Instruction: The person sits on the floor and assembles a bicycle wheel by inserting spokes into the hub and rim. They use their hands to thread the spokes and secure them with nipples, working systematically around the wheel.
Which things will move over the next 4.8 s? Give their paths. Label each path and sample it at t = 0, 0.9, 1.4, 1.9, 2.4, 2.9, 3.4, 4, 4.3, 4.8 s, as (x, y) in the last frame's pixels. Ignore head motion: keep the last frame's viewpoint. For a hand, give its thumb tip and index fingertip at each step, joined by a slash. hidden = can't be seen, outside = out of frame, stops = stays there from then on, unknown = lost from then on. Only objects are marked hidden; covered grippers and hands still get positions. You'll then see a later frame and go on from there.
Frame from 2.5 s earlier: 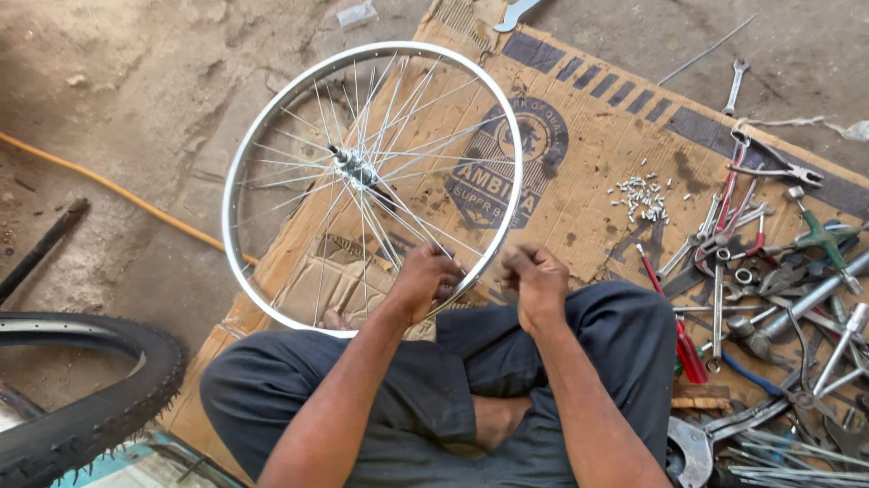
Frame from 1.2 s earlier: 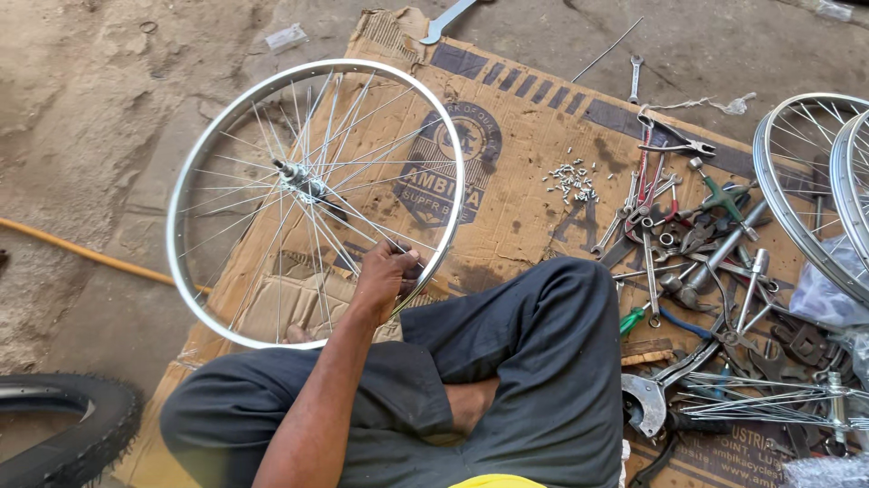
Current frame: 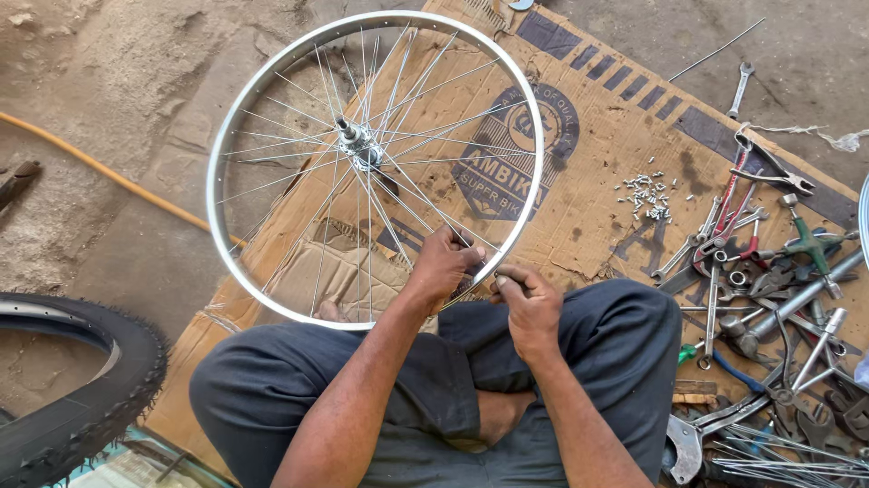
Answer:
silver spoked bicycle wheel: (375, 169) (378, 173) (380, 182) (377, 176) (375, 176) (381, 173) (387, 173) (404, 185) (400, 179) (381, 176)
handful of small silver spoke nipples: (650, 199) (650, 199) (650, 199) (650, 199) (650, 199) (650, 199) (660, 181) (662, 209) (685, 211) (639, 223)
left hand: (482, 248)/(473, 241) (481, 250)/(473, 245) (485, 259)/(478, 248) (488, 257)/(484, 262) (487, 252)/(472, 264) (483, 259)/(478, 267) (492, 259)/(475, 272) (472, 289)/(456, 283) (498, 235)/(495, 228) (518, 251)/(497, 240)
right hand: (502, 278)/(499, 268) (488, 276)/(497, 272) (496, 275)/(499, 266) (494, 270)/(496, 265) (499, 269)/(501, 259) (644, 218)/(673, 211) (626, 207)/(633, 172) (663, 192)/(665, 187) (689, 191)/(689, 189) (649, 204)/(646, 200)

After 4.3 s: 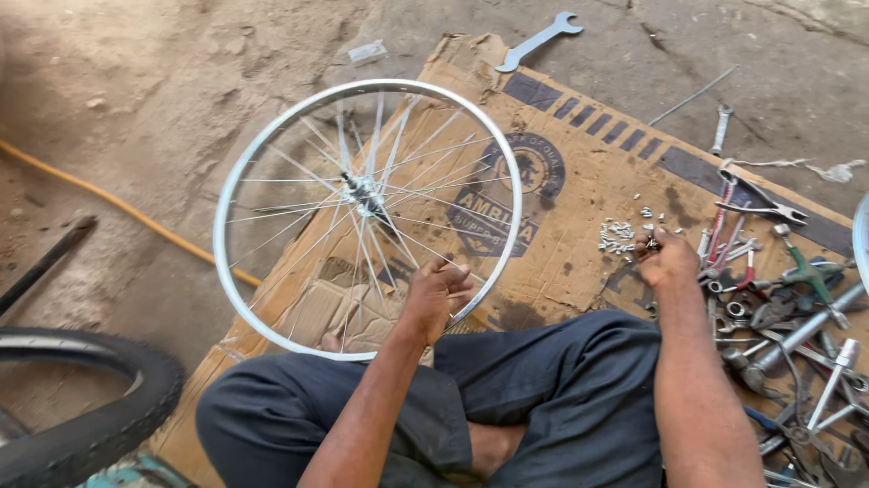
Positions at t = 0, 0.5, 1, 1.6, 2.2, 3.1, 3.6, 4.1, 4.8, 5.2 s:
handful of small silver spoke nipples: (650, 245) (580, 255) (496, 310) (476, 304) (486, 301) (493, 294) hidden hidden hidden hidden
left hand: (460, 269)/(460, 263) (481, 285)/(466, 274) (479, 281)/(467, 282) (473, 277)/(461, 274) (474, 278)/(460, 274) (475, 278)/(460, 276) (471, 279)/(466, 284) (473, 275)/(475, 283) (482, 268)/(478, 279) (482, 264)/(475, 275)
right hand: (660, 226)/(660, 224) (604, 238)/(601, 234) (530, 291)/(529, 284) (498, 297)/(497, 287) (485, 295)/(490, 290) (483, 292)/(494, 286) (480, 296)/(482, 292) (487, 293)/(486, 283) (490, 285)/(492, 279) (492, 285)/(493, 277)

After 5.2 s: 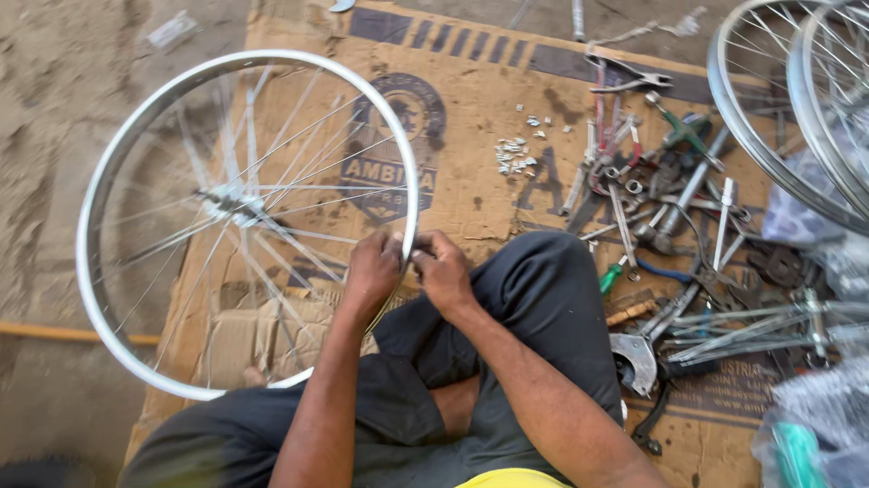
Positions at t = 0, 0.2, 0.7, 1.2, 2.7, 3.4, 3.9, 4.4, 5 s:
silver spoked bicycle wheel: (247, 224) (248, 223) (248, 236) (233, 252) (290, 78) (189, 139) (209, 156) (253, 172) (276, 177)
left hand: (397, 236)/(394, 248) (396, 235)/(394, 245) (396, 241)/(397, 250) (243, 280)/(211, 278) (315, 226)/(293, 218) (258, 276)/(260, 232) (229, 243)/(251, 203) (283, 235)/(285, 226) (281, 259)/(278, 251)
right hand: (415, 252)/(413, 244) (419, 249)/(417, 234) (416, 252)/(409, 247) (356, 308)/(358, 290) (279, 68)/(299, 71) (281, 206)/(276, 190) (274, 71)/(282, 68) (274, 108)/(259, 83) (303, 219)/(323, 228)

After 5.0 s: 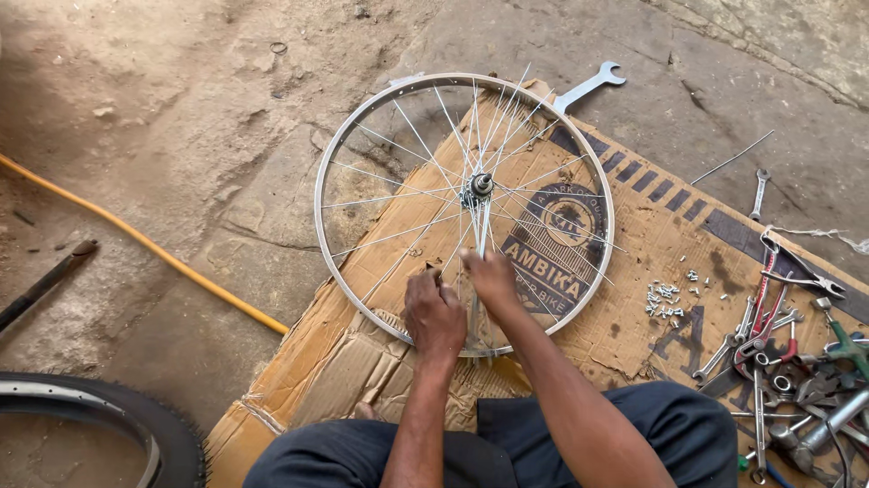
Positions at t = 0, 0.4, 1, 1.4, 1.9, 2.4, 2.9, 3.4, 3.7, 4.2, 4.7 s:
silver spoked bicycle wheel: (464, 214) (472, 213) (495, 297) (536, 326) (516, 315) (508, 306) (502, 298) (503, 296) (496, 298) (497, 292) (499, 287)
left hand: (445, 288)/(442, 279) (476, 302)/(462, 293) (522, 420)/(506, 398) (547, 480)/(543, 469) (525, 470)/(528, 457) (507, 422)/(504, 410) (515, 354)/(499, 358) (517, 363)/(505, 367) (499, 338)/(488, 331) (491, 300)/(492, 304) (500, 315)/(496, 319)
right hand: (464, 258)/(472, 271) (479, 264)/(480, 264) (508, 367)/(513, 366) (531, 401)/(529, 390) (518, 366)/(522, 381) (525, 369)/(523, 374) (544, 352)/(535, 366) (525, 326)/(517, 327) (516, 336)/(511, 339) (503, 351)/(509, 361) (504, 344)/(513, 356)

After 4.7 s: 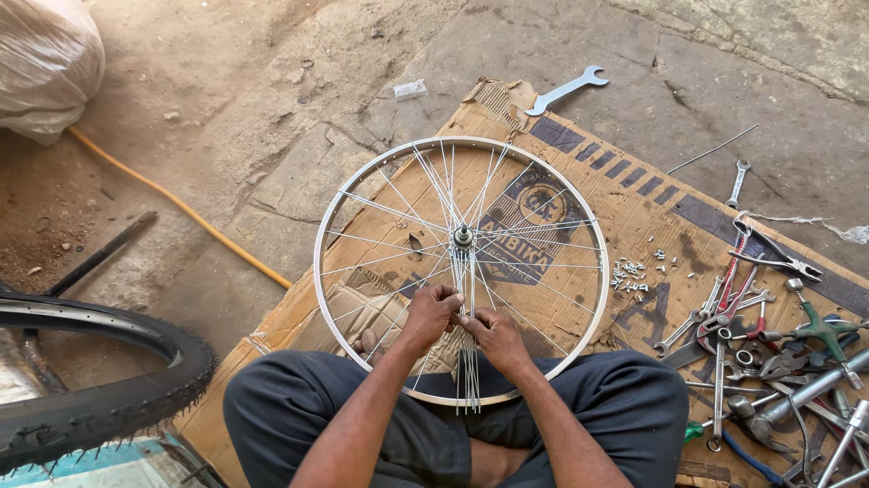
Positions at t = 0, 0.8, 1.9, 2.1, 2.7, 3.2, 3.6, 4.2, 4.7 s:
left hand: (462, 294)/(461, 298) (473, 351)/(471, 342) (469, 369)/(460, 364) (466, 354)/(460, 349) (459, 339)/(456, 331) (465, 330)/(462, 327) (466, 325)/(465, 327) (463, 329)/(459, 327) (439, 319)/(435, 312)
right hand: (463, 317)/(474, 331) (475, 311)/(476, 322) (474, 344)/(471, 355) (477, 339)/(472, 348) (482, 329)/(486, 341) (541, 310)/(552, 298) (492, 293)/(486, 291) (474, 278)/(475, 284) (497, 319)/(497, 327)

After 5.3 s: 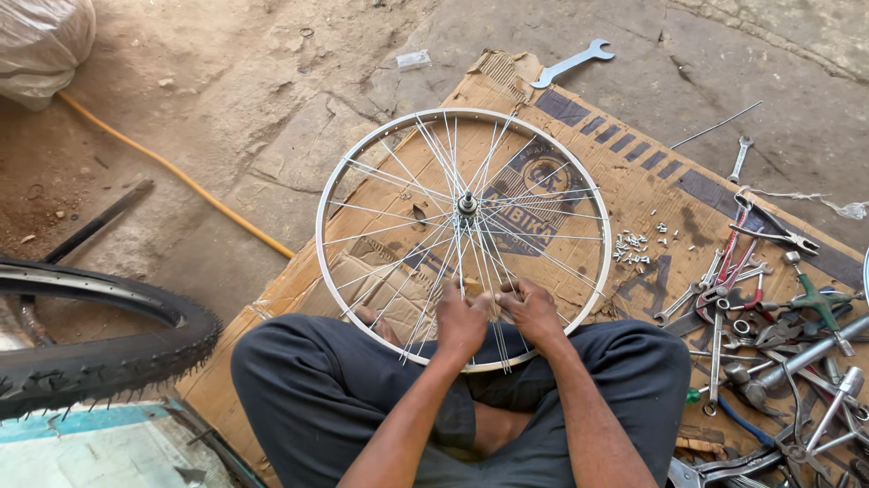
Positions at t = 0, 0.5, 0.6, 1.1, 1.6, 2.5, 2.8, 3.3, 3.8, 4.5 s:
silver spoked bicycle wheel: (463, 239) (467, 241) (467, 241) (465, 236) (461, 240) (458, 238) (441, 209) (436, 215) (437, 217) (425, 214)
handful of small silver spoke nipples: hidden hidden hidden hidden hidden hidden hidden (548, 281) (528, 329) (507, 334)
left hand: (486, 296)/(463, 287) (475, 296)/(472, 299) (475, 293)/(472, 298) (492, 282)/(501, 293) (502, 274)/(497, 281) (498, 333)/(488, 336) (476, 310)/(468, 309) (476, 301)/(474, 309) (483, 297)/(476, 299) (482, 290)/(474, 292)
right hand: (497, 295)/(503, 292) (501, 297)/(504, 293) (502, 297)/(504, 294) (504, 289)/(503, 298) (506, 293)/(497, 306) (508, 307)/(514, 304) (487, 280)/(493, 281) (548, 266)/(546, 258) (531, 311)/(533, 304) (486, 324)/(492, 318)

